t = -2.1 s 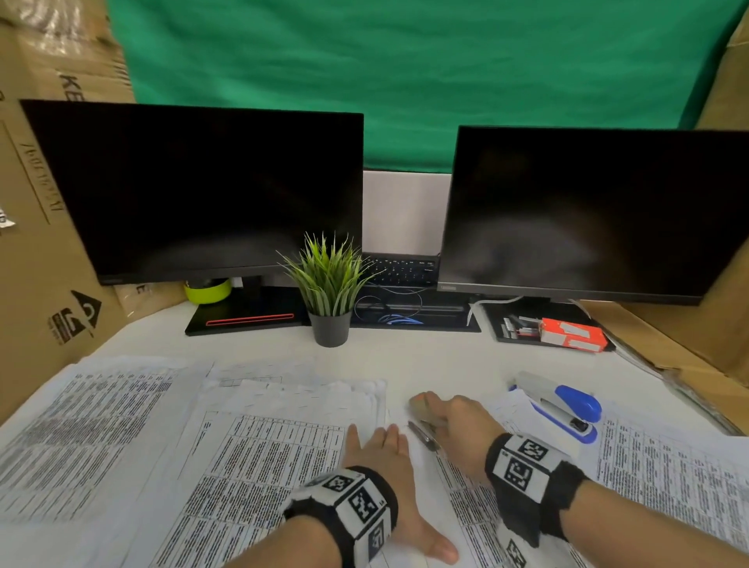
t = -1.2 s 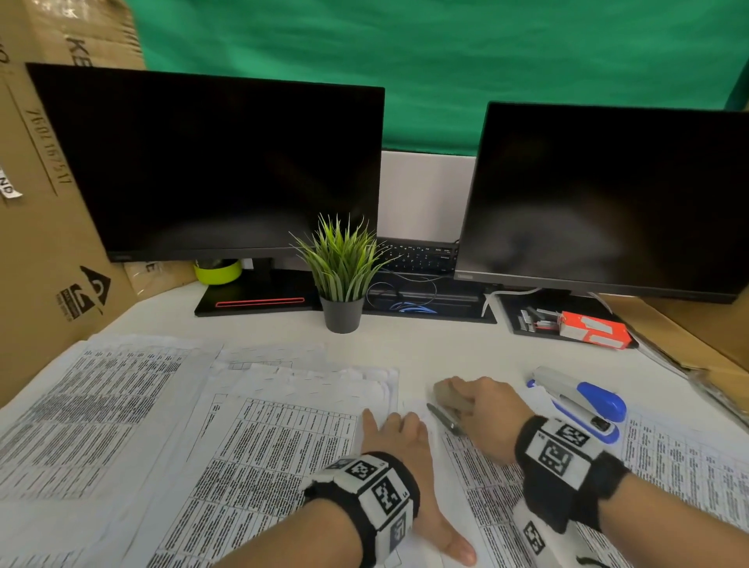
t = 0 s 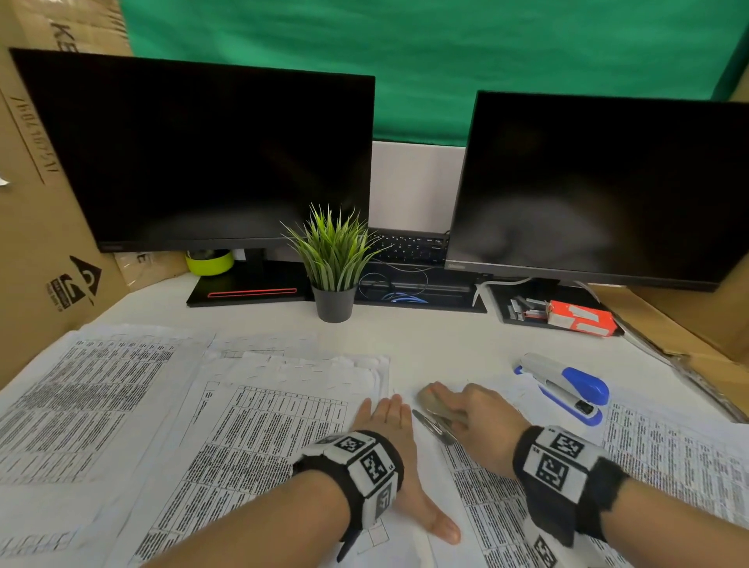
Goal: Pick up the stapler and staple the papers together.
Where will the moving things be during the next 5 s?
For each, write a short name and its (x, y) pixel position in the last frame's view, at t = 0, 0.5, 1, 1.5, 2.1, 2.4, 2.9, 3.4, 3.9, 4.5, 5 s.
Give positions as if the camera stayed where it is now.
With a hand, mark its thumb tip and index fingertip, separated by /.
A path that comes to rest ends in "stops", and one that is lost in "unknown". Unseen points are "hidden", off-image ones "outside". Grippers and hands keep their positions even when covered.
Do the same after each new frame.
beige stapler: (438, 409) (440, 404) (433, 400) (434, 400) (410, 361) (456, 371) (443, 387) (470, 407) (454, 400) (478, 382) (475, 397)
left hand: (449, 533)/(409, 400) (439, 503)/(407, 393) (438, 510)/(406, 393) (437, 511)/(403, 391) (443, 507)/(411, 389) (452, 471)/(409, 382) (453, 496)/(430, 389) (450, 507)/(436, 393) (451, 506)/(436, 393) (471, 455)/(430, 410) (472, 504)/(450, 389)
right hand: (454, 412)/(423, 384) (451, 413)/(434, 368) (447, 411)/(429, 384) (448, 410)/(429, 381) (424, 376)/(417, 351) (466, 378)/(457, 359) (456, 403)/(450, 379) (493, 416)/(465, 398) (480, 419)/(452, 367) (492, 392)/(480, 371) (499, 413)/(478, 379)

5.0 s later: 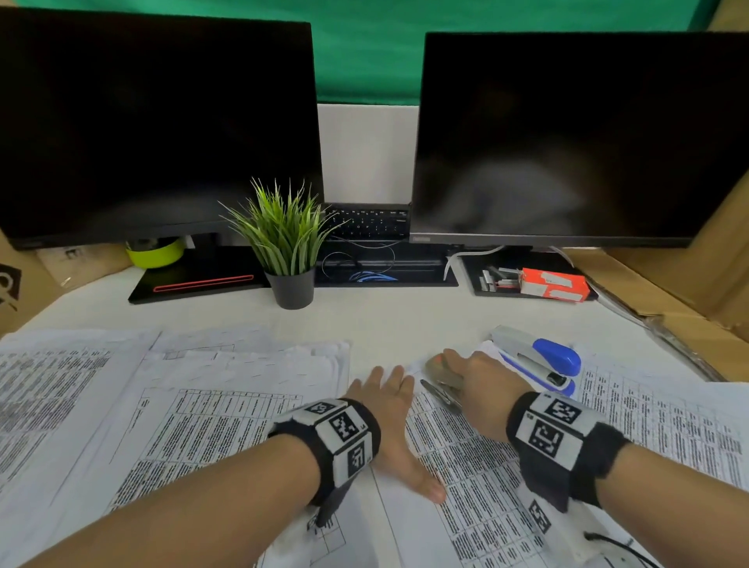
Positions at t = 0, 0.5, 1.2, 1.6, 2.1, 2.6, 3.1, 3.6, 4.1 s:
beige stapler: (442, 378) (433, 369) (417, 342) (426, 367) (413, 358) (404, 335) (457, 374) (447, 347) (454, 362)
right hand: (468, 393)/(446, 359) (454, 388)/(437, 350) (422, 350)/(420, 333) (440, 386)/(426, 357) (430, 376)/(420, 345) (419, 351)/(409, 315) (476, 387)/(457, 350) (461, 360)/(450, 335) (474, 375)/(457, 344)

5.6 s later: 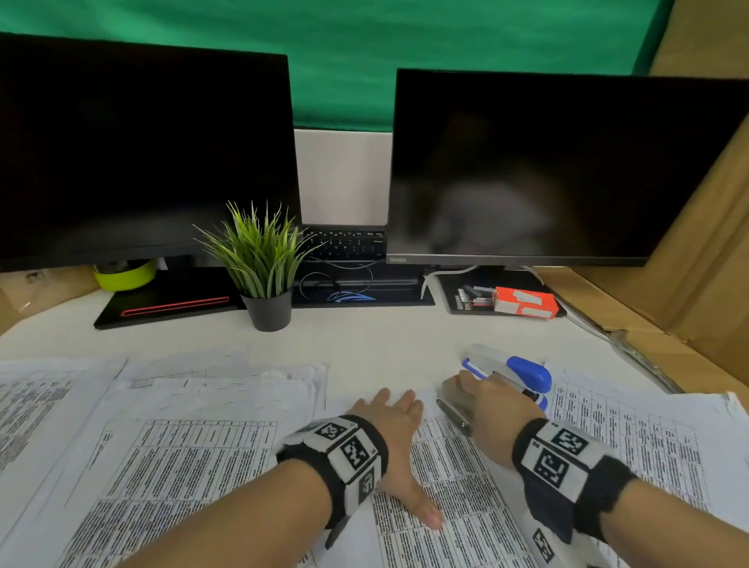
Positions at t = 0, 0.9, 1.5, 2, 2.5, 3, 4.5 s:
beige stapler: (455, 401) (466, 400) (466, 391) (452, 388) (460, 405) (470, 382) (461, 376)
left hand: (432, 519)/(423, 395) (441, 526)/(423, 397) (439, 529)/(423, 399) (438, 529)/(429, 402) (441, 530)/(429, 401) (442, 531)/(437, 404) (452, 524)/(442, 404)
right hand: (482, 409)/(462, 388) (493, 412)/(474, 394) (481, 403)/(467, 375) (468, 400)/(452, 369) (481, 415)/(461, 379) (483, 393)/(473, 368) (477, 390)/(469, 376)

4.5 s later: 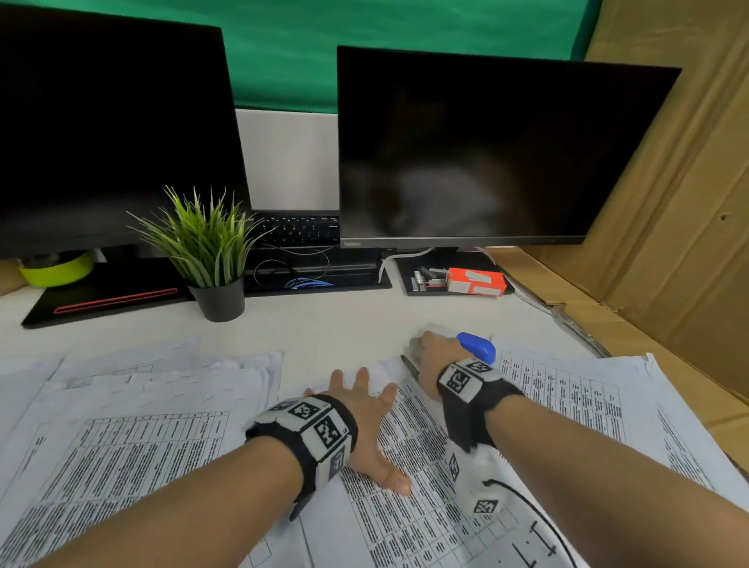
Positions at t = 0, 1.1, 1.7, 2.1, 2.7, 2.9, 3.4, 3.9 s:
beige stapler: (413, 355) (439, 382) (443, 388) (452, 392) (459, 407) (453, 405) (425, 368) (296, 384)
printed paper set marked I-T: (419, 468) (419, 468) (419, 468) (400, 476) (369, 490) stops
left hand: (402, 492)/(395, 382) (317, 414)/(291, 417) (346, 401)/(323, 377) (368, 433)/(335, 400) (285, 399)/(286, 371) (298, 399)/(289, 384) (243, 340)/(264, 323) (291, 404)/(278, 393)
right hand: (428, 367)/(421, 354) (443, 382)/(425, 360) (443, 386)/(430, 354) (454, 391)/(441, 353) (458, 405)/(445, 365) (454, 403)/(444, 366) (427, 369)/(428, 328) (310, 401)/(299, 351)

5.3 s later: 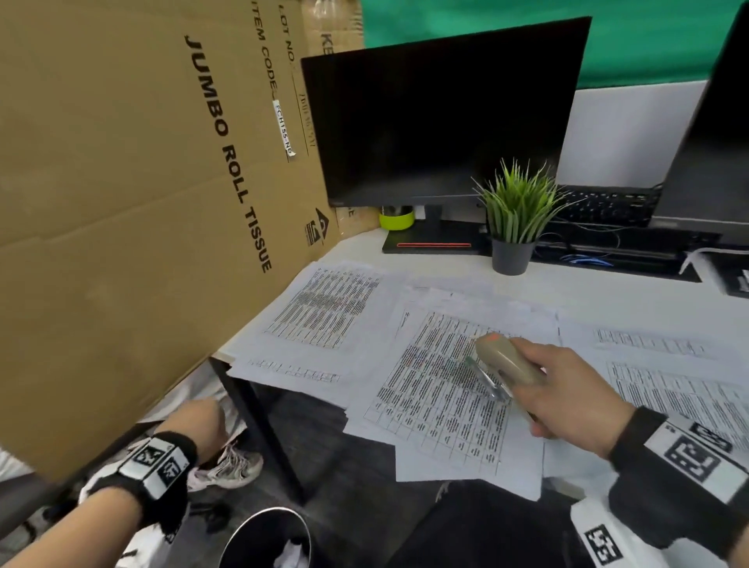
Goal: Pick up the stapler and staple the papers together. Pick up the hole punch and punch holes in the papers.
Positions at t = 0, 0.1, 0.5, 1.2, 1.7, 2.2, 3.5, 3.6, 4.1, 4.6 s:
beige stapler: (507, 367) (523, 362) (710, 386) outside stops
printed paper set marked I-T: (667, 396) (667, 396) (667, 396) (667, 396) (741, 421) outside outside outside outside outside
left hand: (219, 432)/(215, 440) (226, 411)/(222, 424) (481, 343)/(471, 350) (638, 398)/(600, 344) (649, 402)/(608, 346) (665, 297)/(661, 291) outside outside (671, 276)/(683, 272) (587, 305)/(584, 314)
right hand: (521, 385)/(493, 358) (538, 383)/(509, 360) (700, 405)/(696, 401) outside outside/(747, 366) outside outside outside outside outside

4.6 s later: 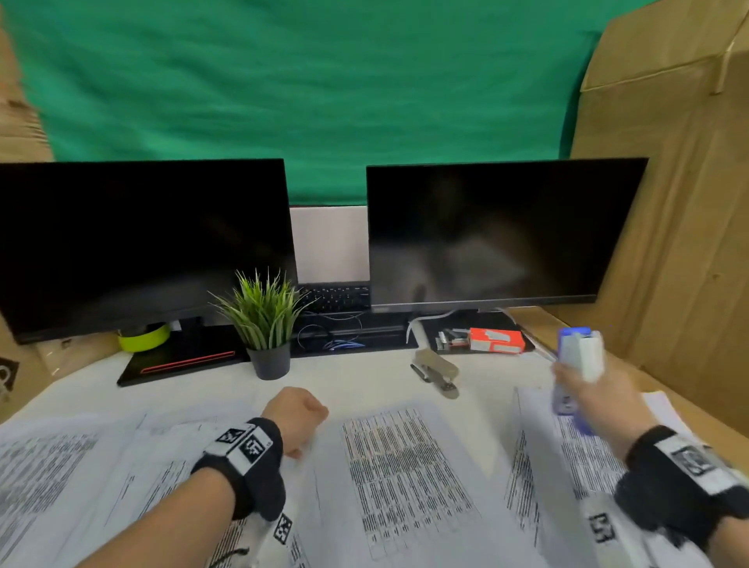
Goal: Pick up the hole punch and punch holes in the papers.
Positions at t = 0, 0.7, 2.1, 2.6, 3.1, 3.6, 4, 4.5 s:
blue and white stapler: (578, 375) (436, 414) (534, 285) (456, 232) (462, 238) (558, 366) (604, 356) (579, 401)
printed paper set with table: (404, 480) (398, 488) (400, 374) (416, 390) (416, 403) (413, 370) (454, 358) (554, 463)
left hand: (322, 408)/(323, 416) (371, 413)/(336, 418) (355, 343)/(353, 317) (384, 355)/(384, 325) (386, 367)/(387, 347) (367, 337)/(373, 312) (406, 294)/(408, 275) (300, 458)/(280, 455)
right hand: (555, 370)/(564, 390) (423, 412)/(427, 404) (503, 267)/(513, 272) (433, 194)/(438, 225) (442, 192)/(438, 217) (531, 316)/(504, 349) (592, 301)/(550, 331) (548, 389)/(574, 405)

